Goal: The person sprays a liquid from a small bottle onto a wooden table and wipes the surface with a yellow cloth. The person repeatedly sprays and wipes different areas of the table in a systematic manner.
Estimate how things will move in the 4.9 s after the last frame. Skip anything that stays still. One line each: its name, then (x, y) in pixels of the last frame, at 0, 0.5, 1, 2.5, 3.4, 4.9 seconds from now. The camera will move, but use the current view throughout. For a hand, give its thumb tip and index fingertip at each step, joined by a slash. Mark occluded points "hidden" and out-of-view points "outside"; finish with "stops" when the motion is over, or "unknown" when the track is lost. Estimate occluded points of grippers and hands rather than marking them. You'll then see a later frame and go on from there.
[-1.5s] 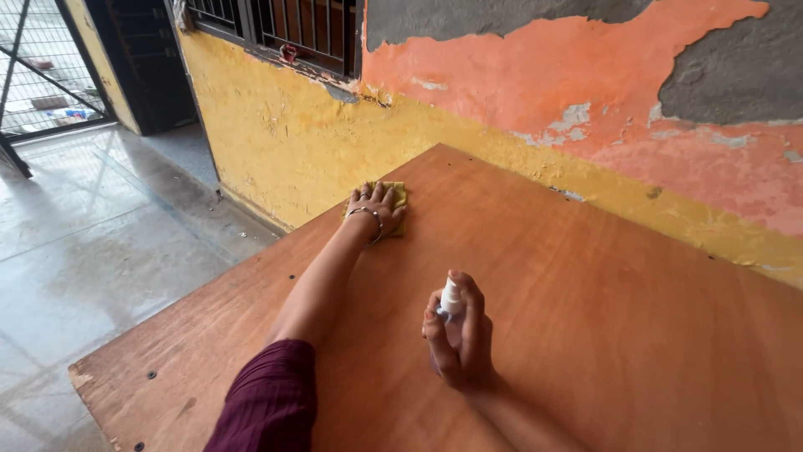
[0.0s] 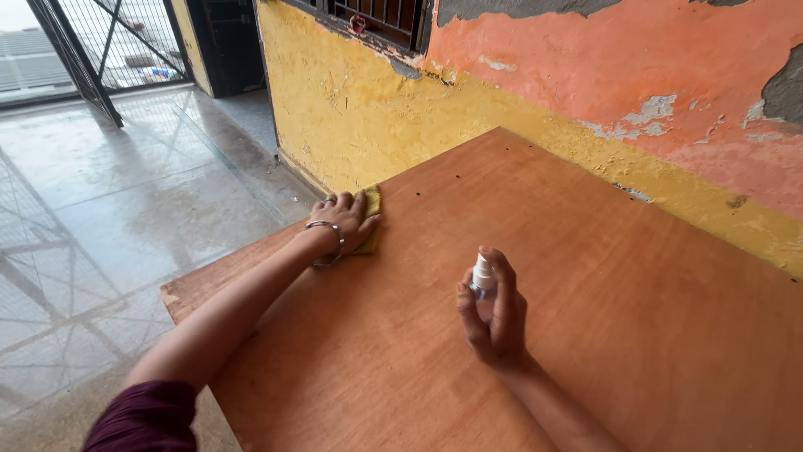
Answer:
yellow cloth: (358, 220) (430, 178) (358, 219) (523, 250) (561, 245) (792, 411)
small spray bottle with white nozzle: (483, 291) (457, 269) (485, 274) (628, 388) (634, 394) outside
left hand: (379, 217)/(363, 190) (455, 173)/(433, 152) (378, 219)/(364, 190) (547, 270)/(533, 234) (581, 271)/(585, 239) outside
right hand: (462, 289)/(481, 250) (444, 264)/(466, 225) (467, 268)/(492, 228) (603, 378)/(636, 334) (608, 390)/(641, 336) outside

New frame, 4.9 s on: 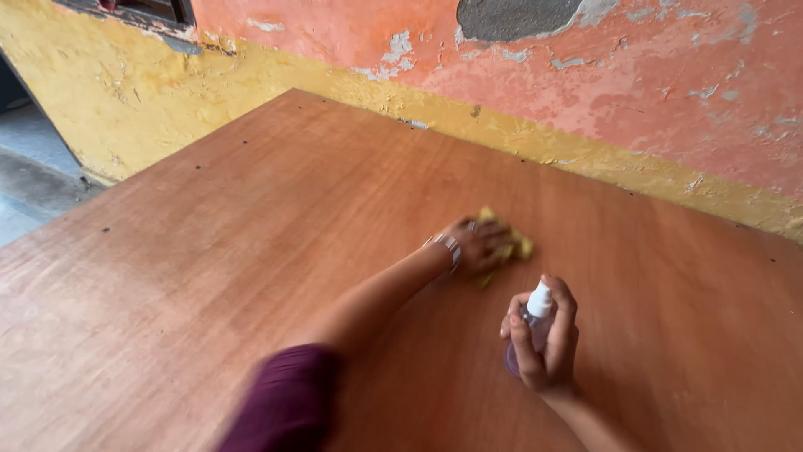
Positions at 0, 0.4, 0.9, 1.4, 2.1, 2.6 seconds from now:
yellow cloth: (496, 245) (466, 348) (479, 220) (479, 324) (303, 219) (579, 288)
small spray bottle with white nozzle: (531, 330) (538, 334) (534, 329) (545, 331) (580, 336) (574, 337)
left hand: (505, 261)/(520, 240) (471, 387)/(497, 343) (502, 227)/(501, 207) (490, 352)/(508, 321) (326, 230)/(322, 207) (579, 306)/(593, 276)
right hand: (518, 317)/(543, 277) (521, 322)/(550, 281) (518, 316)/(540, 274) (527, 319)/(555, 275) (570, 318)/(595, 279) (559, 323)/(587, 283)

